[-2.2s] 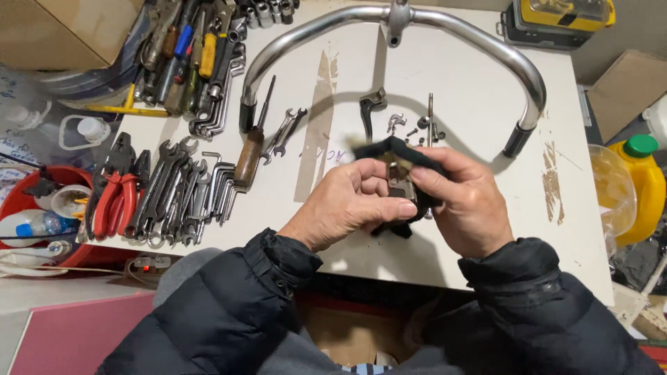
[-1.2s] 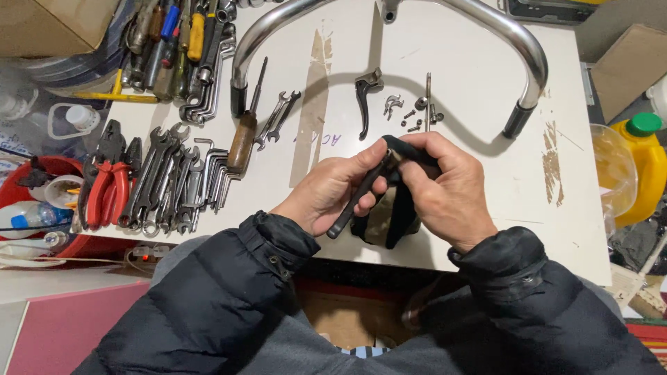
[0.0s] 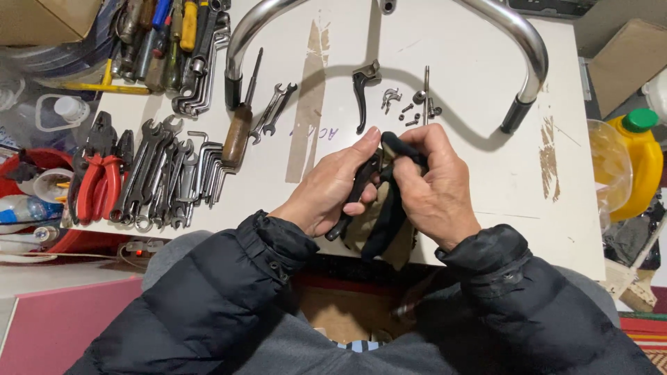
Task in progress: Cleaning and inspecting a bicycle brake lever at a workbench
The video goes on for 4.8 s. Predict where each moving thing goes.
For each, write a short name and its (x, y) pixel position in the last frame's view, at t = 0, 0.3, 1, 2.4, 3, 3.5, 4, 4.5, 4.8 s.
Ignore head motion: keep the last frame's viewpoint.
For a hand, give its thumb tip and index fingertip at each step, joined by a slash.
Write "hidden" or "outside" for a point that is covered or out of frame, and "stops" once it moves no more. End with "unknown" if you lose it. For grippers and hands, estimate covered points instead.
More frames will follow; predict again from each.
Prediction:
black brake lever: (361, 187) (363, 193) (360, 194) (373, 190) (362, 204) (386, 189) (368, 168) (381, 166) (368, 133)
black and khaki rag: (386, 203) (386, 213) (386, 208) (398, 187) (391, 202) (395, 172) (381, 176) (412, 191) (431, 150)
left hand: (377, 128)/(383, 161) (388, 141)/(382, 163) (388, 144)/(384, 156) (386, 138)/(390, 148) (402, 170)/(385, 149) (375, 141)/(389, 140) (358, 136)/(367, 139) (362, 146)/(357, 132) (345, 129)/(344, 126)
right hand: (403, 162)/(396, 146) (401, 176)/(398, 162) (401, 173)/(402, 156) (406, 157)/(396, 133) (408, 173)/(395, 156) (418, 141)/(416, 123) (376, 187)/(376, 172) (418, 179)/(416, 160) (475, 109)/(480, 102)

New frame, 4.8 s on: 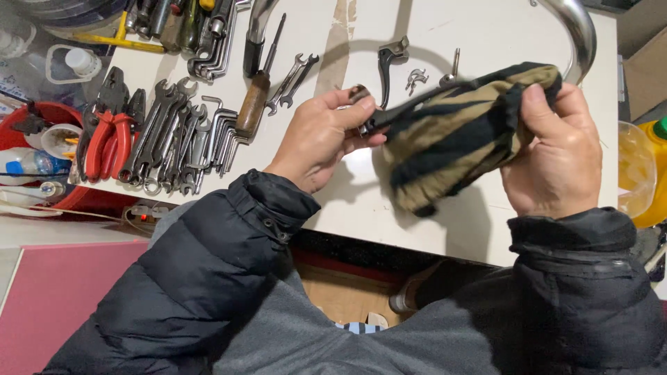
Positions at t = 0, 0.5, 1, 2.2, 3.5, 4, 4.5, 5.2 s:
black brake lever: (396, 112) (447, 98) (454, 100) (440, 153) (434, 171) (426, 157) (424, 157) (410, 145)
black and khaki rag: (461, 135) (418, 150) (428, 147) (459, 134) (458, 167) (435, 191) (440, 187) (442, 171)
left hand: (373, 105)/(371, 102) (402, 128)/(402, 130) (408, 137)/(402, 137) (423, 151)/(412, 153) (418, 173)/(403, 163) (397, 155)/(397, 155) (393, 156)/(392, 156) (401, 121)/(392, 139)
right hand: (516, 95)/(522, 88) (418, 147)/(437, 136) (436, 130)/(432, 112) (485, 101)/(463, 103) (492, 100)/(491, 104) (465, 117)/(461, 116) (457, 119)/(453, 117) (505, 85)/(491, 110)

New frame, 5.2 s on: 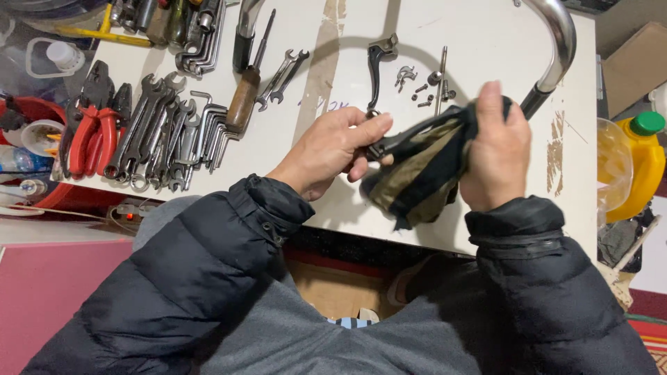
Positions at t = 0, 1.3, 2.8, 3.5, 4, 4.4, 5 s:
black brake lever: (398, 139) (426, 102) (416, 146) (398, 156) (386, 120) (350, 112) (348, 123)
black and khaki rag: (429, 165) (398, 142) (434, 160) (431, 154) (416, 172) (395, 170) (413, 149)
left hand: (390, 115)/(381, 133) (391, 123)/(393, 124) (400, 156)/(396, 141) (398, 134)/(385, 139) (374, 108)/(361, 106) (333, 76)/(326, 83) (341, 83)/(336, 90)
right hand: (489, 80)/(476, 104) (404, 135)/(421, 121) (461, 102)/(471, 95) (447, 114)/(443, 110) (445, 107)/(443, 118) (374, 189)/(387, 155) (421, 153)/(420, 119)

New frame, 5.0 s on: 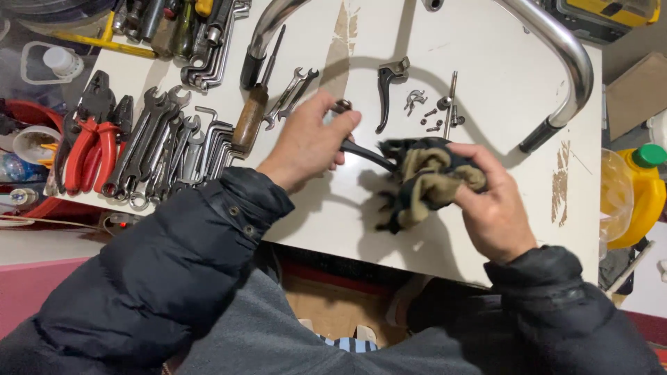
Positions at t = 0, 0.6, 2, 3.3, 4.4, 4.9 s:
black brake lever: (360, 151) (372, 147) (375, 176) (384, 175) (389, 171) (373, 167)
black and khaki rag: (425, 181) (420, 210) (407, 193) (420, 223) (440, 195) (415, 189)
left hand: (356, 112)/(349, 116) (387, 147)/(379, 131) (387, 144)/(376, 156) (387, 143)/(377, 141) (390, 136)/(374, 141) (372, 131)/(364, 146)
right hand: (434, 186)/(433, 150) (417, 182)/(407, 156) (419, 223)/(405, 179) (430, 179)/(415, 175) (439, 178)/(449, 160) (423, 203)/(422, 159)

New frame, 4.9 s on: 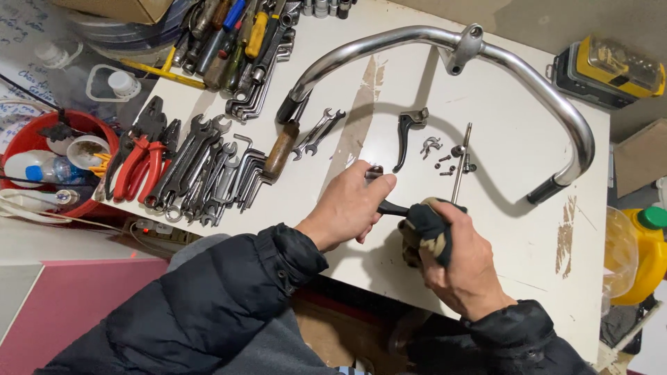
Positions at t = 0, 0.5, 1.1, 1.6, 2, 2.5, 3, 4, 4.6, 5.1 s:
black brake lever: (391, 208) (390, 216) (400, 214) (392, 200) (394, 206) (411, 218) (401, 217) (428, 201) (418, 234) (412, 233)
black and khaki rag: (427, 231) (431, 224) (440, 252) (410, 242) (423, 249) (446, 253) (448, 241) (468, 200) (457, 236) (447, 243)
left hand: (393, 177)/(384, 187) (388, 191)/(378, 203) (398, 184)/(394, 192) (401, 199)/(394, 207) (407, 193)/(407, 199) (419, 199)/(395, 185) (408, 191)/(390, 232) (420, 197)/(391, 223) (444, 252)/(404, 242) (438, 229)/(398, 243)
right hand: (433, 244)/(435, 204) (428, 256)/(430, 209) (448, 241)/(438, 211) (419, 255)/(401, 218) (418, 246)/(411, 218) (433, 227)/(432, 221) (450, 207)/(448, 209) (455, 199)/(475, 173) (447, 213)/(456, 192) (441, 212)/(449, 196)

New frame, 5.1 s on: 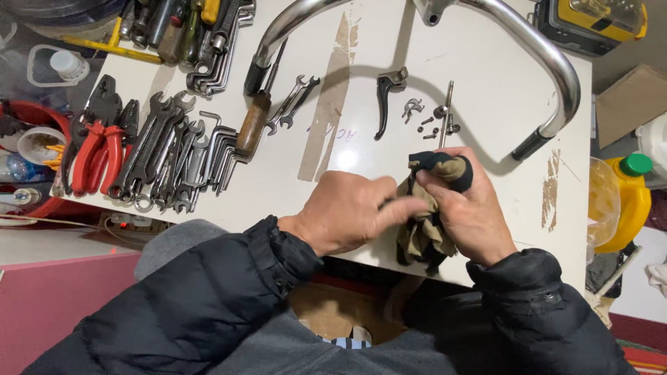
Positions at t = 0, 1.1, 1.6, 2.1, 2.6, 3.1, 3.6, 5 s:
black brake lever: (394, 198) hidden (377, 206) (383, 198) (372, 193) (380, 183) (391, 170) hidden
black and khaki rag: (431, 206) (402, 242) (395, 224) (423, 250) (393, 212) (390, 208) (461, 182) (425, 200)
left hand: (420, 191)/(381, 210) (409, 194)/(392, 208) (401, 153)/(372, 215) (400, 153)/(367, 211) (378, 146)/(363, 204) (400, 157)/(376, 207) (380, 131)/(353, 189) (415, 181)/(369, 198)
right hand: (423, 175)/(432, 157) (390, 240)/(383, 217) (400, 229)/(398, 200) (402, 238)/(402, 223) (406, 246)/(405, 209) (406, 238)/(399, 198) (466, 178)/(467, 159) (418, 187)/(421, 163)

